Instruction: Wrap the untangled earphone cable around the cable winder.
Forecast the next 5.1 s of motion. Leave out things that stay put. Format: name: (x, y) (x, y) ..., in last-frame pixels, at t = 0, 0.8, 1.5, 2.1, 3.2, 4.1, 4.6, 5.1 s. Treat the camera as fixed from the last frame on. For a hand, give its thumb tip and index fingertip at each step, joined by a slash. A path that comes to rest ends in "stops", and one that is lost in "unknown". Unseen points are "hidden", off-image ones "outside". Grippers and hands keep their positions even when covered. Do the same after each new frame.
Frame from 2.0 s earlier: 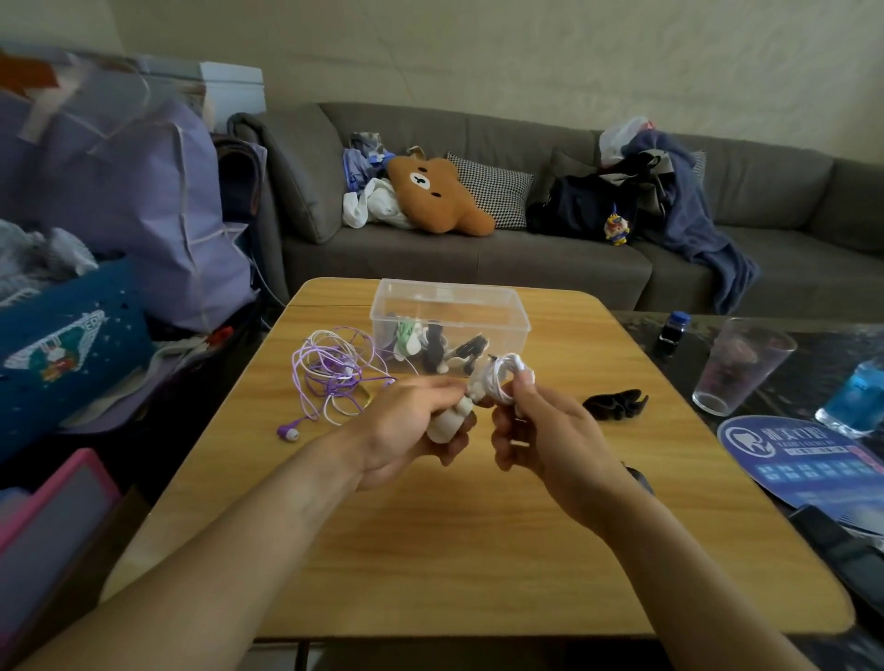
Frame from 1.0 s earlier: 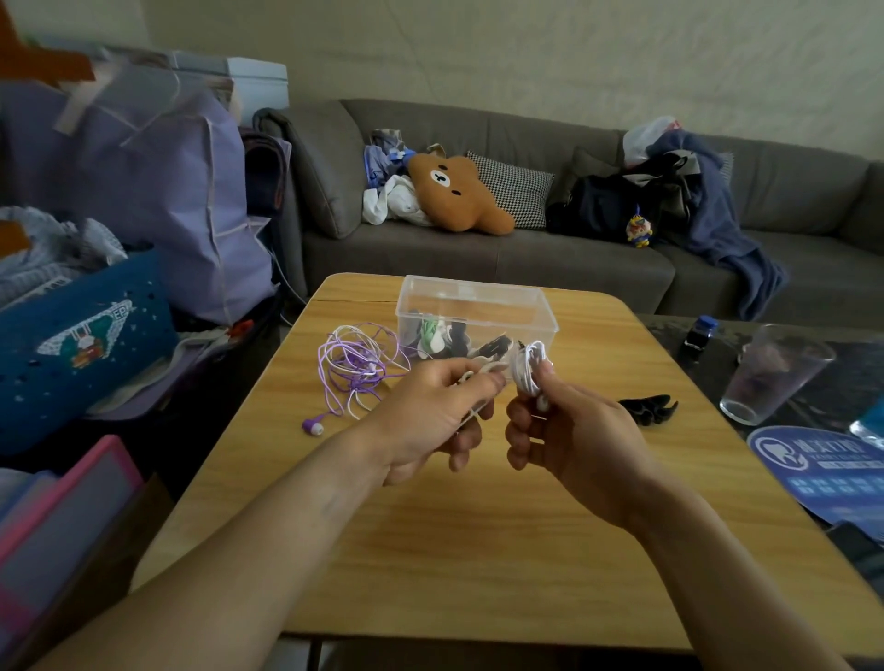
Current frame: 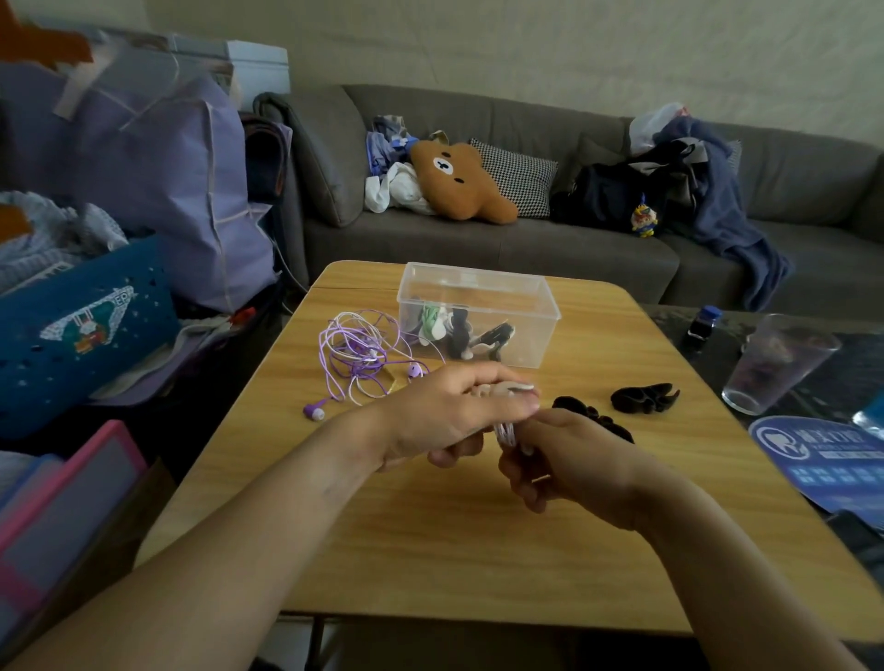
coiled white earphones: (507, 426) (548, 370) (507, 366) (517, 369) (476, 367) (483, 383) (463, 395) (487, 391)
white cable winder: (508, 393) (515, 388) (485, 351) (495, 360) (456, 360) (463, 399) (457, 401) (450, 414)
left hand: (532, 407)/(541, 398) (564, 390)/(540, 373) (482, 381)/(503, 318) (509, 374)/(516, 332) (466, 361)/(468, 361) (462, 369)/(475, 372) (473, 378)/(470, 368) (475, 368)/(467, 367)
right hand: (504, 421)/(509, 456) (530, 382)/(501, 381) (502, 366)/(477, 353) (500, 374)/(495, 359) (466, 367)/(470, 358) (472, 388)/(460, 386) (479, 371)/(477, 371) (474, 396)/(472, 381)

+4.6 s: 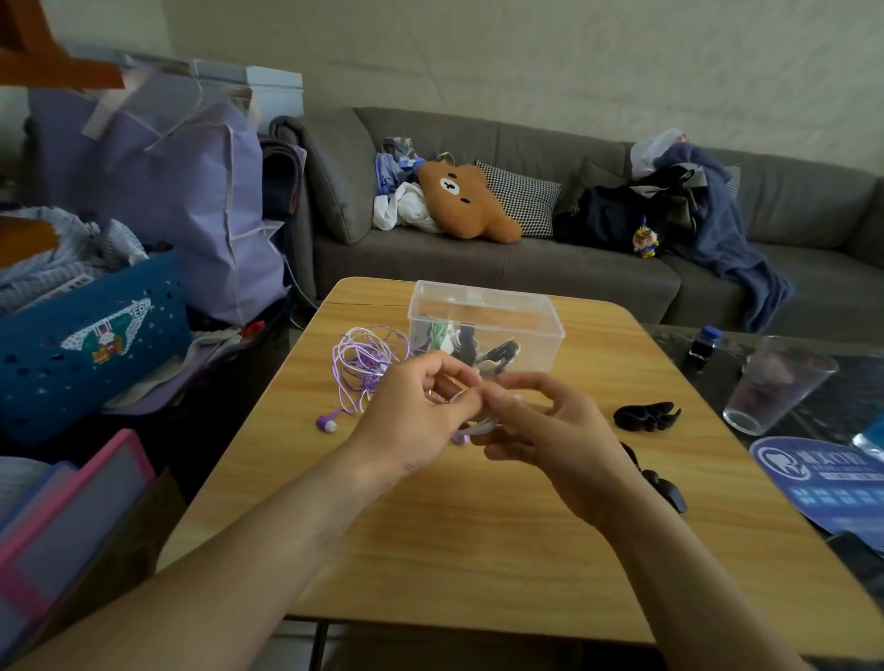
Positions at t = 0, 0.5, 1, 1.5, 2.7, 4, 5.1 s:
coiled white earphones: (472, 410) (496, 406) (485, 424) (494, 406) (476, 408) (452, 387) (419, 367)
white cable winder: (467, 415) (460, 428) (453, 440) hidden (451, 422) (439, 383) (407, 350)
left hand: (482, 394)/(480, 384) (485, 384)/(477, 383) (475, 410)/(470, 397) (477, 379)/(478, 380) (468, 382)/(485, 396) (455, 365)/(454, 386) (393, 327)/(423, 332)
right hand: (489, 387)/(486, 387) (484, 411)/(482, 396) (492, 441)/(478, 410) (492, 430)/(482, 399) (488, 415)/(472, 381) (465, 379)/(458, 375) (418, 400)/(417, 400)

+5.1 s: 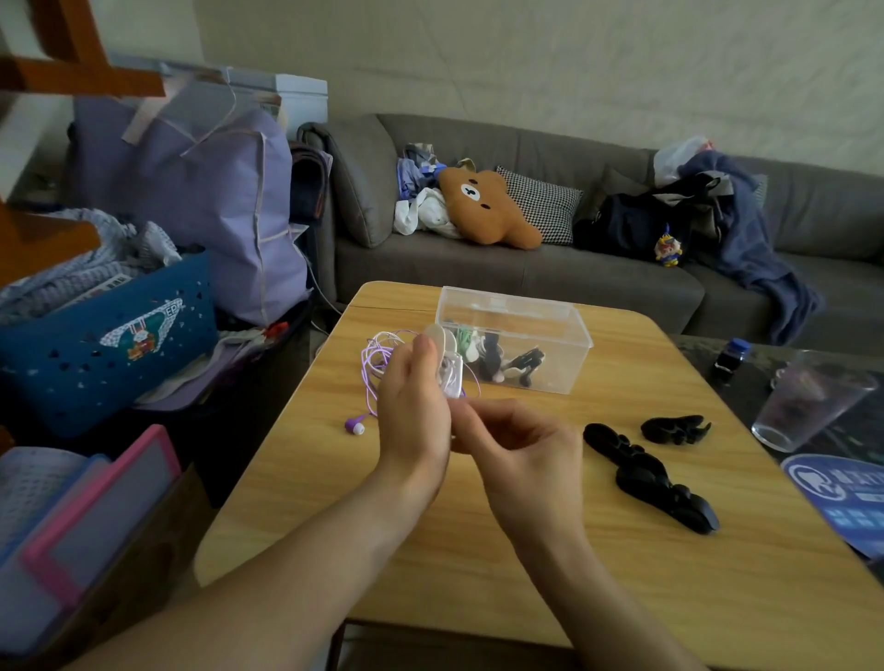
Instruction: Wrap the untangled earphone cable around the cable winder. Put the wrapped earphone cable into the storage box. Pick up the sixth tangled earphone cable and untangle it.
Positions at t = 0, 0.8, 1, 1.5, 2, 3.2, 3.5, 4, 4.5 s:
coiled white earphones: (450, 374) (461, 376) (465, 370) (473, 352) (540, 296) (510, 338) stops
white cable winder: (441, 357) (450, 369) (451, 371) (459, 345) (532, 298) (512, 350) stops
light purple earphones: (380, 360) (380, 360) (380, 360) (380, 360) (380, 360) (401, 361) (420, 334) stops
dark purple earphones: (374, 392) (374, 392) (374, 392) (374, 392) (374, 392) (418, 333) (459, 288) (532, 303) (503, 371)
loose white earphones: (380, 349) (380, 349) (380, 349) (380, 349) (380, 349) (421, 394) (418, 346) (427, 335) (427, 335)
left hand: (427, 334)/(456, 339) (447, 357)/(459, 342) (449, 354)/(449, 334) (454, 344)/(448, 325) (444, 374)/(451, 378) (376, 391)/(378, 353) (507, 396)/(499, 335) (491, 372)/(473, 399) (477, 393)/(476, 408)
right hand: (452, 407)/(451, 406) (471, 397)/(472, 393) (480, 387)/(479, 386) (473, 379)/(472, 388) (539, 295)/(556, 282) (494, 374)/(488, 354) (497, 353)/(486, 332) (630, 307)/(630, 293) (565, 398)/(559, 385)

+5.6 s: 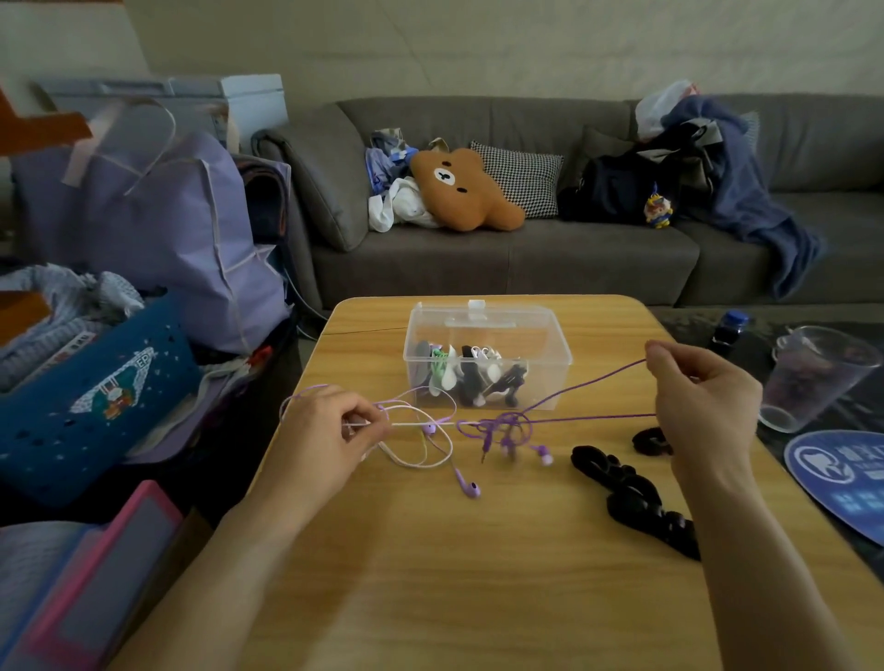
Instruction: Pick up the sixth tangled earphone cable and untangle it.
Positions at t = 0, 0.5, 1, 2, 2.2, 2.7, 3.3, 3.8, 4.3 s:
light purple earphones: (414, 423) (426, 430) (388, 441) (401, 496) (389, 494) (385, 496) (414, 527) (395, 518) (382, 515)
dark purple earphones: (508, 427) (492, 446) stops
loose white earphones: (407, 432) (424, 450) (428, 396) (425, 432) (435, 411) (490, 399) (482, 412) (431, 450) (456, 454)
left hand: (388, 424)/(381, 424) (429, 405)/(424, 410) (392, 412)/(377, 414) (413, 445)/(410, 422) (385, 421)/(378, 427) (343, 415)/(341, 428) (449, 464)/(449, 484) (431, 451)/(430, 438) (416, 492)/(411, 442)
right hand: (654, 342)/(651, 332) (455, 410)/(456, 383) (564, 338)/(538, 372) (442, 440)/(462, 455) (491, 386)/(498, 410) (644, 330)/(627, 352) (588, 320)/(568, 341) (480, 428)/(522, 380) (495, 461)/(521, 446)

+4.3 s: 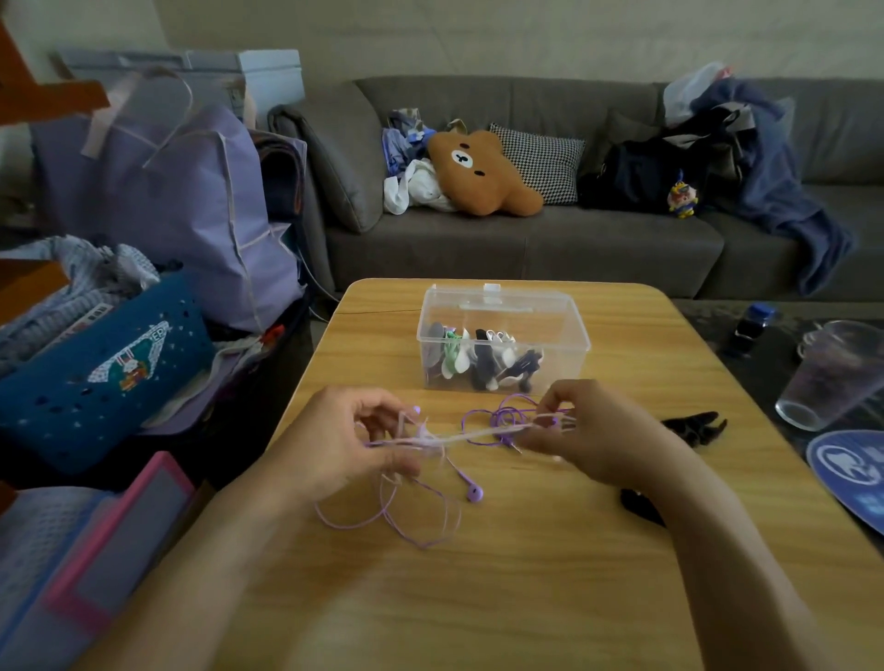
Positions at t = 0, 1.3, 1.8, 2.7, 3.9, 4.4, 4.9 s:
light purple earphones: (394, 491) (368, 481) (367, 480) (399, 480) (466, 415) (455, 430) (448, 431)
loose white earphones: (470, 434) (608, 368) (625, 388) (576, 398) (593, 424) stops
left hand: (428, 472)/(424, 421) (317, 366)/(329, 382) (304, 407)/(341, 412) (420, 392)/(430, 426) (426, 400)/(423, 418) (525, 445)/(548, 493) (435, 429)/(417, 470)
right hand: (509, 445)/(536, 431) (721, 316)/(705, 324) (714, 303)/(696, 317) (589, 381)/(611, 351) (648, 322)/(622, 357) (530, 369)/(510, 335) (556, 370)/(561, 364)

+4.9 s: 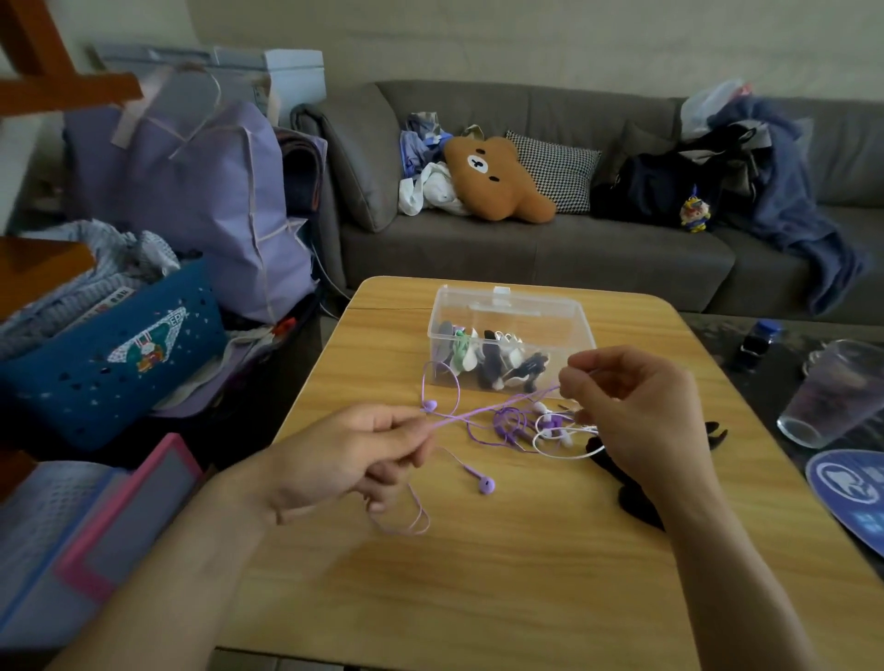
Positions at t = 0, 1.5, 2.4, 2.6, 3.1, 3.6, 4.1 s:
light purple earphones: (456, 422) (445, 446) (464, 431) (430, 402) (439, 437) (426, 386) (399, 401)
left hand: (444, 419)/(424, 457) (455, 404)/(468, 388) (457, 418)/(438, 445) (398, 346)/(422, 344) (446, 412)/(460, 443) (411, 348)/(445, 341) (393, 366)/(420, 366)
right hand: (562, 371)/(567, 364) (462, 528)/(486, 557) (493, 389)/(485, 423) (456, 407)/(452, 445) (429, 415)/(441, 436) (455, 399)/(442, 405) (401, 439)/(382, 426)

